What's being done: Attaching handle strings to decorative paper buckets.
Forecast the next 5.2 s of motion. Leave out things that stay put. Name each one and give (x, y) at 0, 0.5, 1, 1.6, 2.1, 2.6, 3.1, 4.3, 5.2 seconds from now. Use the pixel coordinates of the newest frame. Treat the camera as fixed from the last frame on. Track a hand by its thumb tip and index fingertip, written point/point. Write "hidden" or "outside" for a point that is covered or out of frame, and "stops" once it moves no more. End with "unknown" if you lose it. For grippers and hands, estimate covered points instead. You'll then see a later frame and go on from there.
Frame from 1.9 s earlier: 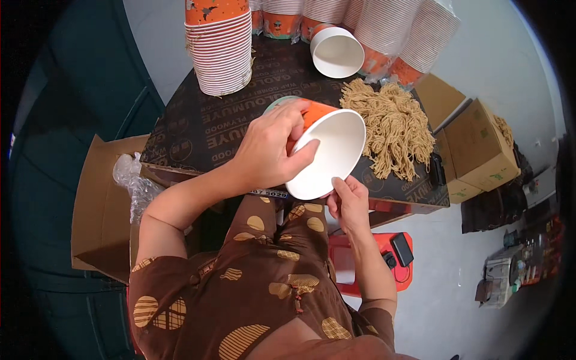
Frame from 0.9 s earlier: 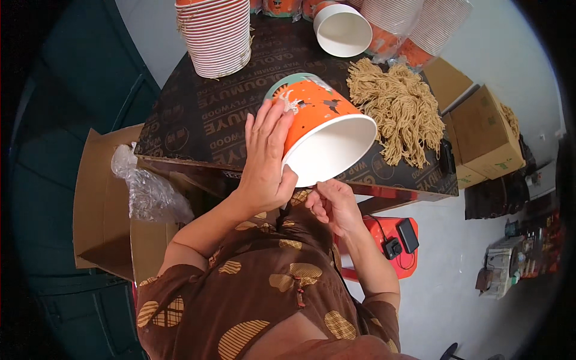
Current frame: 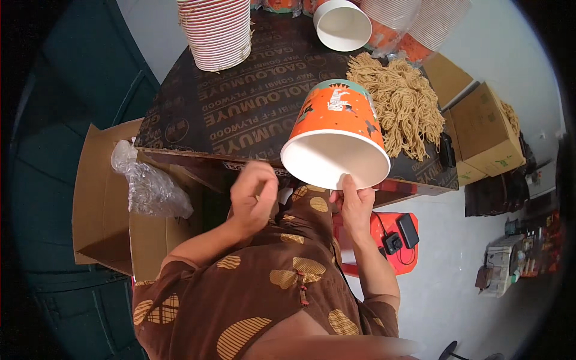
orange printed paper bucket: (337, 136) (329, 135) (324, 134) (324, 134) (323, 136) (322, 135) (321, 135) (319, 132) (335, 141)
left hand: (273, 183)/(273, 180) (303, 176)/(308, 180) (300, 176)/(304, 179) (299, 179)/(302, 181) (297, 177)/(303, 186) (300, 177)/(310, 191) (298, 178)/(308, 189) (304, 180)/(304, 187) (312, 185)/(312, 174)
right hand: (349, 173)/(334, 183) (342, 175)/(329, 185) (341, 176)/(327, 184) (339, 175)/(329, 184) (335, 175)/(326, 184) (322, 184)/(314, 189) (319, 182)/(310, 189) (318, 187)/(322, 181) (321, 193)/(316, 181)

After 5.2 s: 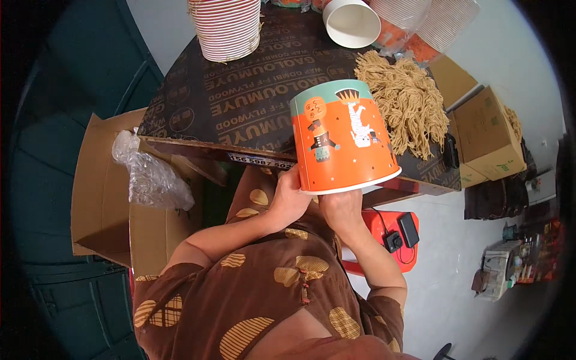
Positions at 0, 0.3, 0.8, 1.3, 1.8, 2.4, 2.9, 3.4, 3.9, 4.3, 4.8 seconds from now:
orange printed paper bucket: (343, 137) (347, 116) (368, 95) (368, 95) (368, 95) (368, 95) (368, 95) (368, 95) (368, 95) (377, 98) (345, 90)
left hand: (317, 180)/(317, 169) (314, 160)/(318, 162) (307, 147)/(321, 146) (313, 150)/(329, 158) (315, 154)/(336, 161) (133, 142)/(158, 132) (95, 174)/(95, 179) (102, 150)/(86, 149) (283, 109)/(291, 79) (360, 89)/(376, 59) (307, 90)/(315, 60)
right hand: (326, 188)/(321, 176) (336, 169)/(339, 166) (334, 162)/(334, 161) (327, 173)/(327, 166) (339, 167)/(334, 162) (388, 149)/(379, 153) (382, 143)/(373, 148) (380, 146)/(372, 150) (379, 146)/(371, 150) (377, 151)/(370, 154) (419, 153)/(419, 154)

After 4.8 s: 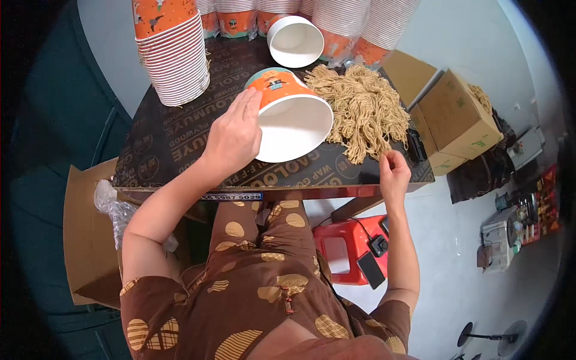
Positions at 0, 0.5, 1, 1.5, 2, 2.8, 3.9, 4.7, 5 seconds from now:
orange printed paper bucket: (287, 115) (306, 110) stops
tan handle string: hidden hidden hidden hidden hidden hidden (325, 188) (293, 175) (300, 172)
left hand: (254, 122)/(255, 92) (236, 153)/(230, 118) (235, 161)/(231, 132) unknown
right hand: (381, 156)/(382, 157) (387, 135)/(387, 132) (376, 133)/(378, 131) (378, 134)/(379, 134) (376, 136)/(378, 135) (373, 132)/(375, 130) (300, 236)/(303, 237) (323, 213)/(326, 222) (293, 217)/(286, 215)

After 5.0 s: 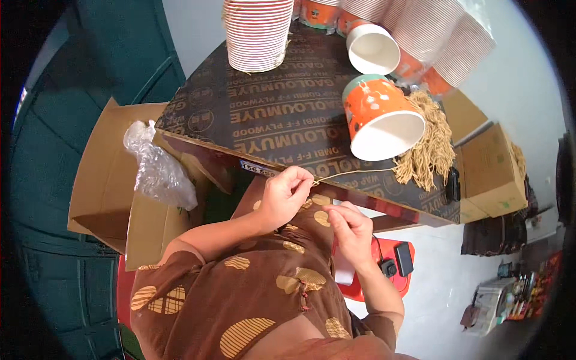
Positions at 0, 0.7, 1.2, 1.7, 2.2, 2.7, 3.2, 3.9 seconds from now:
orange printed paper bucket: (382, 118) (382, 118) (382, 118) (380, 118) (333, 101) (335, 100) (343, 132) (345, 135)
tan handle string: (351, 173) (364, 186) (394, 212) (381, 190) (370, 185) (365, 188) (354, 187) (350, 185)
left hand: (311, 185)/(311, 184) (314, 217)/(315, 211) (334, 177)/(326, 173) (344, 126)/(331, 129) (334, 152)/(325, 129) (333, 133)/(329, 131) (323, 180)/(326, 173) (326, 184)/(325, 180)
right hand: (332, 213)/(325, 209) (361, 212)/(357, 211) (399, 220)/(395, 220) (383, 196)/(381, 198) (374, 189)/(370, 191) (368, 194)/(367, 194) (354, 194)/(357, 194) (351, 192)/(354, 193)

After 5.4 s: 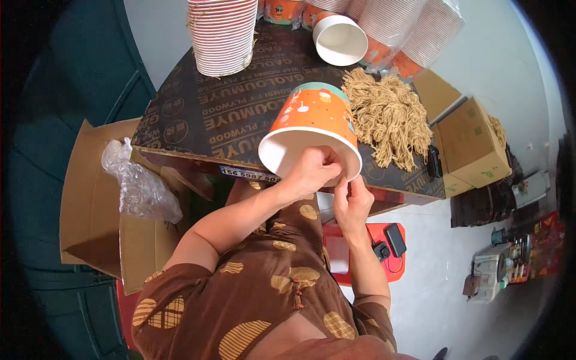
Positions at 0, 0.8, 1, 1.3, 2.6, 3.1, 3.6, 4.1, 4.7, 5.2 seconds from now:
orange printed paper bucket: (313, 131) (315, 132) (315, 132) (319, 133) (331, 125) (342, 132) (347, 125) (345, 123) stops
tan handle string: (346, 180) (345, 182) (344, 181) (344, 178) (337, 178) (342, 182) (351, 169) (351, 169) (349, 168) (321, 196)
left hand: (339, 166)/(340, 166) (340, 167)/(344, 167) (339, 166)/(340, 165) (333, 177)/(328, 175) (342, 169)/(337, 171) (344, 172)/(338, 175) (345, 164)/(342, 164) (341, 164)/(341, 167) (341, 169)/(340, 171) (346, 166)/(342, 170)
right hand: (342, 177)/(343, 175) (343, 178)/(341, 175) (343, 178)/(340, 176) (346, 181)/(343, 184) (341, 176)/(328, 184) (348, 188)/(348, 182) (357, 172)/(358, 173) (357, 171)/(359, 171) (355, 165)/(355, 166) (306, 236)/(299, 222)

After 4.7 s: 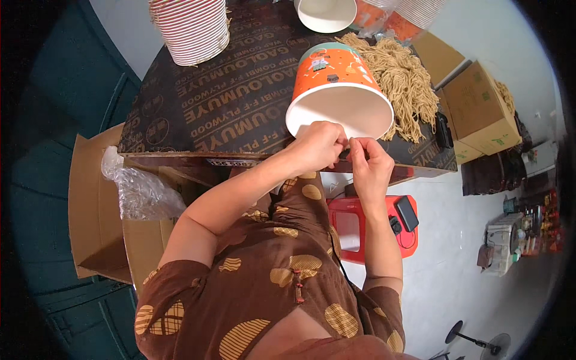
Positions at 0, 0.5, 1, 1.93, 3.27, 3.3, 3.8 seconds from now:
tan handle string: (347, 144) (317, 180) (319, 171) (340, 152) stops
right hand: (354, 140)/(354, 142) (302, 228)/(291, 216) (352, 159)/(356, 153) (343, 155)/(347, 152) (346, 160)/(348, 154) stops

